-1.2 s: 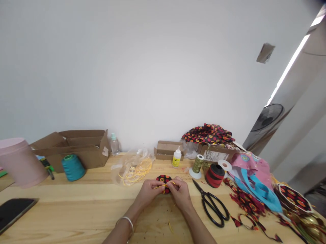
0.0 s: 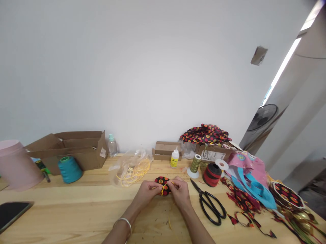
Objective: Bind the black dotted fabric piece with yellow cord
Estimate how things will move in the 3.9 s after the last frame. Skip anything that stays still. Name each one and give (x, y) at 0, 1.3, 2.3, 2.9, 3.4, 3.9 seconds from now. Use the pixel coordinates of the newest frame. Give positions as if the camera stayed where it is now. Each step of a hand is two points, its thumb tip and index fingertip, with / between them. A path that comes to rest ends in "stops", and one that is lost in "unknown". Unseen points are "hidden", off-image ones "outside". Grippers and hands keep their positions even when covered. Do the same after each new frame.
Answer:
yellow cord: (163, 188) (162, 188) (169, 185) (173, 205) (160, 196) (161, 189)
right hand: (169, 181)/(167, 187) (168, 182)/(166, 186) (188, 175)/(187, 174) (209, 180)/(208, 172) (160, 185)/(155, 186) (161, 188)/(157, 188)

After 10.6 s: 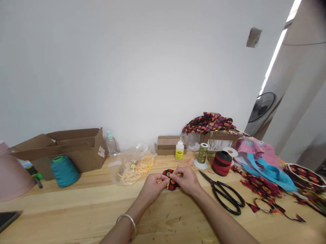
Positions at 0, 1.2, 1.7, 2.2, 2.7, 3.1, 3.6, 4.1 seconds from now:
right hand: (171, 174)/(172, 178) (173, 179)/(167, 177) (167, 184)/(161, 176) (168, 180)/(163, 178) (169, 179)/(164, 178) (170, 183)/(163, 180) (170, 181)/(164, 178) (172, 184)/(164, 180)

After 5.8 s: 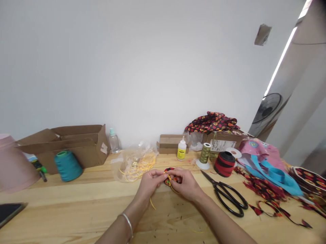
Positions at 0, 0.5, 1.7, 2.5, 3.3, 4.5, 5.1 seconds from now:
left hand: (168, 175)/(166, 175) (172, 179)/(169, 176) (169, 178)/(169, 177) (171, 179)/(172, 179) stops
right hand: (171, 179)/(165, 175) (172, 179)/(171, 182) (171, 178)/(171, 186) (174, 174)/(172, 178) (179, 166)/(178, 170) (172, 175)/(170, 178) (173, 175)/(169, 179)

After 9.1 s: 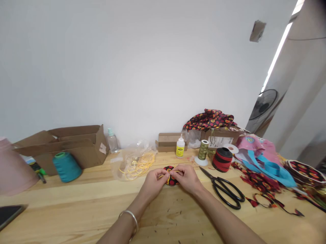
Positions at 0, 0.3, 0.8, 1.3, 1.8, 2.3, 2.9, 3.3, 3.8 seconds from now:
right hand: (171, 172)/(170, 175) (171, 173)/(170, 176) (172, 172)/(171, 175) (172, 171)/(171, 172) (179, 163)/(178, 164) (169, 175)/(165, 175) (171, 173)/(169, 175) stops

